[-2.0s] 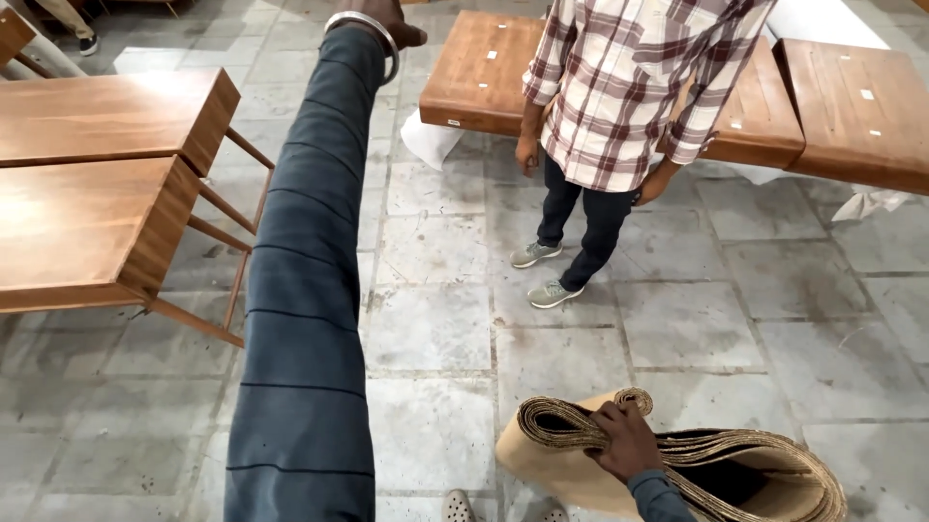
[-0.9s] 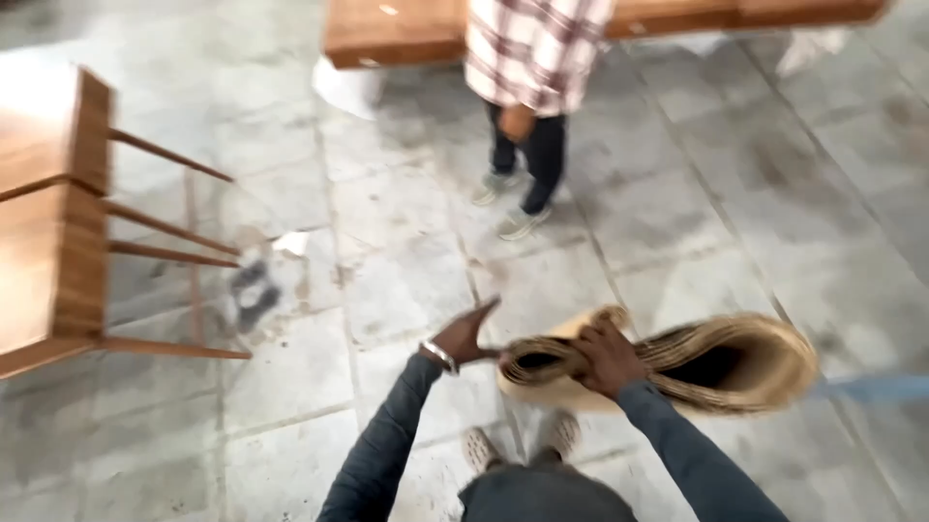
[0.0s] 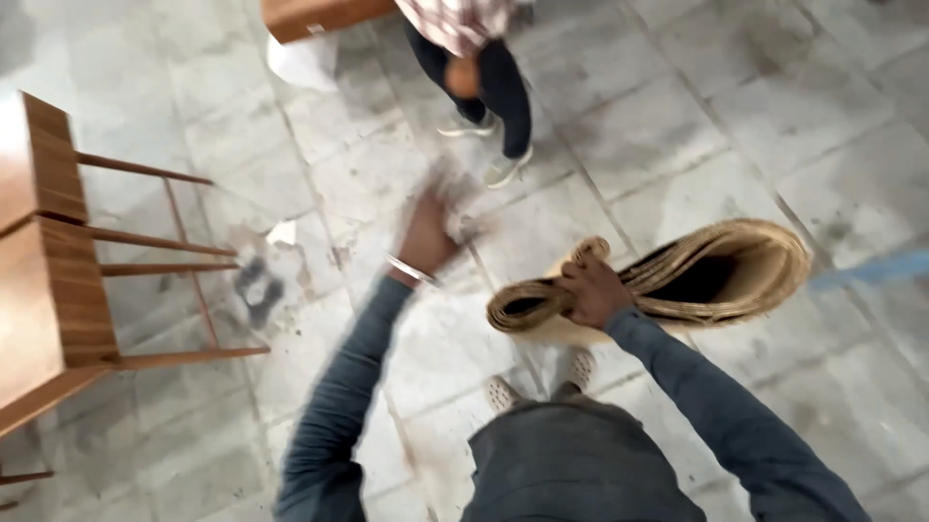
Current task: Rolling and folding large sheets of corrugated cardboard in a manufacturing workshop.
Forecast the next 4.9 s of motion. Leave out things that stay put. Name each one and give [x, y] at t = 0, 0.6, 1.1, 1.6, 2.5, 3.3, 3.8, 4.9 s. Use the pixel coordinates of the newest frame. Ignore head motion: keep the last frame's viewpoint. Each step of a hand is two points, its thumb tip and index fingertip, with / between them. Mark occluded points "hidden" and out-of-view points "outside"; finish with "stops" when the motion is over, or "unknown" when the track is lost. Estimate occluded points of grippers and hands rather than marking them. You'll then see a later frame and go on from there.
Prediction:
flattened roll of brown corrugated cardboard: [647, 283] [650, 286] [646, 282] [651, 276] [597, 307] [558, 303] [580, 289] [609, 282]
left hand: [483, 230]/[468, 181] [564, 315]/[559, 279] [557, 313]/[553, 278] [554, 314]/[549, 287] [512, 341]/[500, 309] [514, 339]/[502, 304] stops
right hand: [569, 313]/[562, 285] [577, 311]/[564, 283] [574, 312]/[564, 284] [582, 284]/[575, 275] [575, 257]/[541, 265] [582, 226]/[569, 215] [597, 213]/[585, 208] [644, 188]/[632, 181]

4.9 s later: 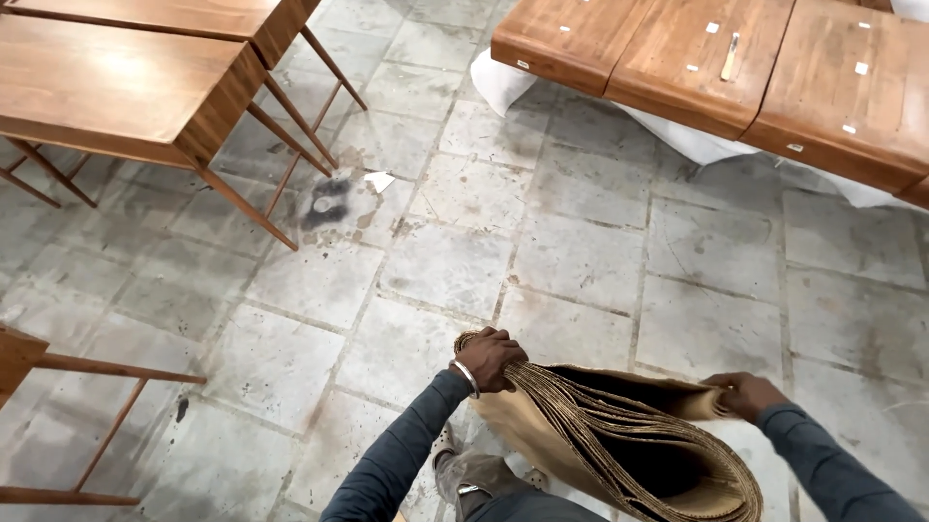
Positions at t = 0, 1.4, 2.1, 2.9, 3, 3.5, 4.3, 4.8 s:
flattened roll of brown corrugated cardboard: [617, 432] [607, 436] [607, 439] [594, 437] stops
right hand: [712, 393]/[707, 380] [741, 407]/[736, 399] [795, 441]/[781, 435] [818, 506]/[798, 487] [828, 507]/[795, 488] outside/[757, 485] [531, 422]/[552, 397] [555, 445]/[572, 413]

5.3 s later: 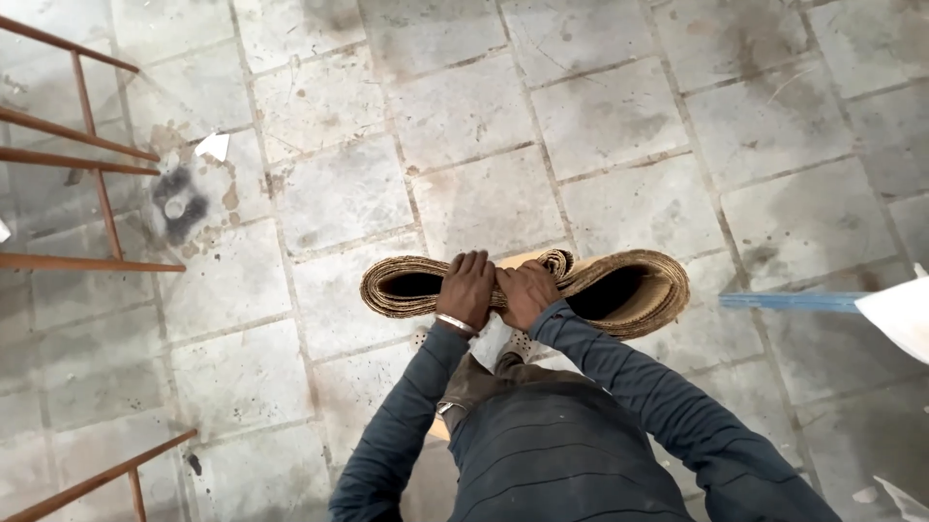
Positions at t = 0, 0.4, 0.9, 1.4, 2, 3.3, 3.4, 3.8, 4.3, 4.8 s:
flattened roll of brown corrugated cardboard: [525, 287] [518, 290] [513, 290] [512, 290] [518, 290] [519, 281] [524, 285] [524, 294] [505, 302] [501, 307]
left hand: [488, 289]/[488, 262] [483, 302]/[476, 283] [488, 292]/[493, 245] [488, 300]/[510, 263] [497, 288]/[513, 261] [491, 296]/[507, 270] [491, 300]/[506, 276] [488, 311]/[500, 282] [483, 312]/[502, 287] [477, 324]/[498, 290]
right hand: [499, 313]/[502, 281] [508, 315]/[502, 275] [512, 304]/[514, 278] [550, 252]/[542, 233] [585, 228]/[580, 210] [636, 180]/[627, 180] [638, 197]/[630, 200] [644, 233]/[633, 223] [698, 271]/[670, 265] [630, 291]/[622, 268]

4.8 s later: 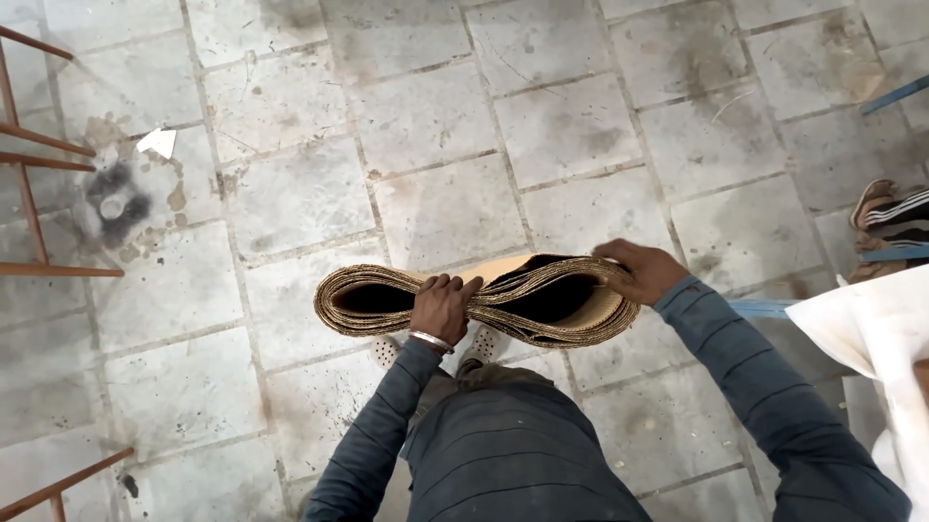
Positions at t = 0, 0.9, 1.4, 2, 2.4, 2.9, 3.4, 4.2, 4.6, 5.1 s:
left hand: [457, 314]/[477, 280] [459, 314]/[476, 280] [460, 311]/[474, 285] [465, 307]/[471, 291] [462, 306]/[469, 291] [468, 311]/[470, 292] [465, 311]/[469, 290] [465, 312]/[469, 288] [525, 309]/[525, 291] [573, 307]/[570, 287]
right hand: [605, 279]/[597, 256] [519, 328]/[507, 275] [490, 327]/[498, 290] [523, 330]/[525, 294] [538, 333]/[548, 296] [558, 333]/[566, 294] [588, 330]/[594, 290] [595, 321]/[598, 287] [591, 317]/[595, 287] [583, 319]/[587, 278]

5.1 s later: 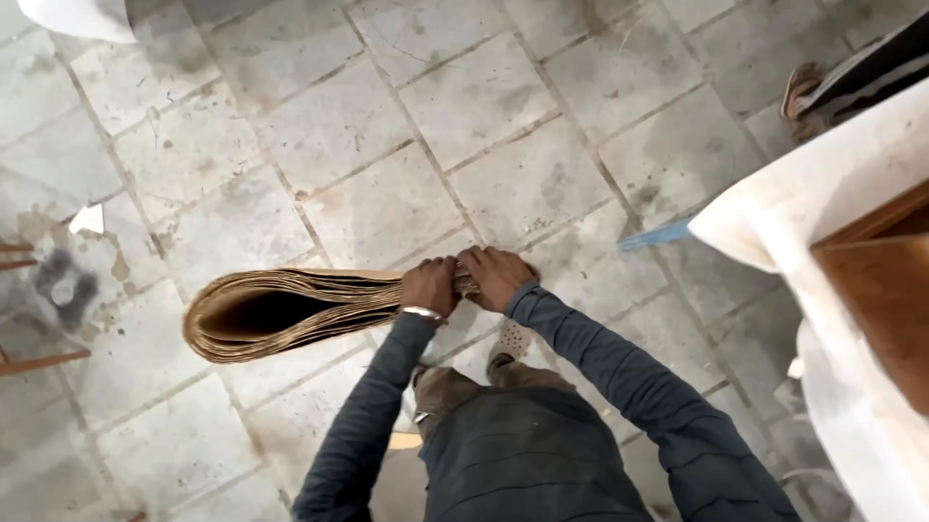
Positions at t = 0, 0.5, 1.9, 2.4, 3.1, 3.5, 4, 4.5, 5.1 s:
right hand: [470, 297]/[462, 258] [485, 301]/[474, 248] [510, 267]/[511, 243] [529, 257]/[519, 243] [525, 240]/[519, 227] [526, 237]/[509, 227] [542, 239]/[540, 223] [533, 228]/[549, 215] [566, 253]/[572, 247]

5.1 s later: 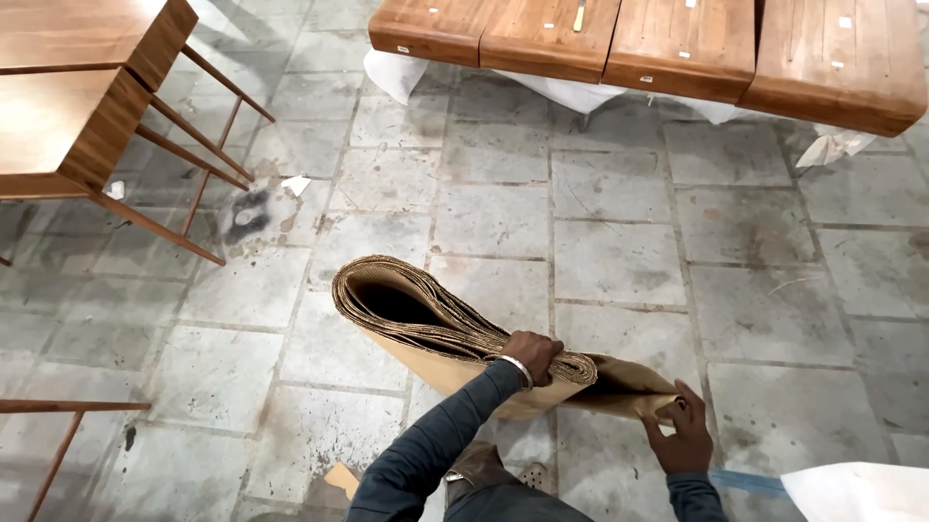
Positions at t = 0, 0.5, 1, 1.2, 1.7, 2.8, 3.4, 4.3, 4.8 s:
flattened roll of brown corrugated cardboard: [463, 335] [463, 336] [463, 338] [465, 339] [465, 334] [461, 341] [444, 343] stops
left hand: [547, 377]/[552, 354] [549, 378]/[554, 355] [549, 379]/[554, 356] [549, 380]/[554, 357] [551, 378]/[557, 359] [559, 382]/[555, 357] [540, 383]/[545, 360] [559, 402]/[553, 365] [549, 402]/[559, 372]
right hand: [649, 414]/[658, 411] [674, 435]/[681, 393] [659, 421]/[676, 412] [671, 436]/[684, 421] [677, 440]/[692, 427] [554, 505]/[559, 473] [481, 432]/[500, 407] [465, 403]/[485, 390] [454, 408]/[489, 389]

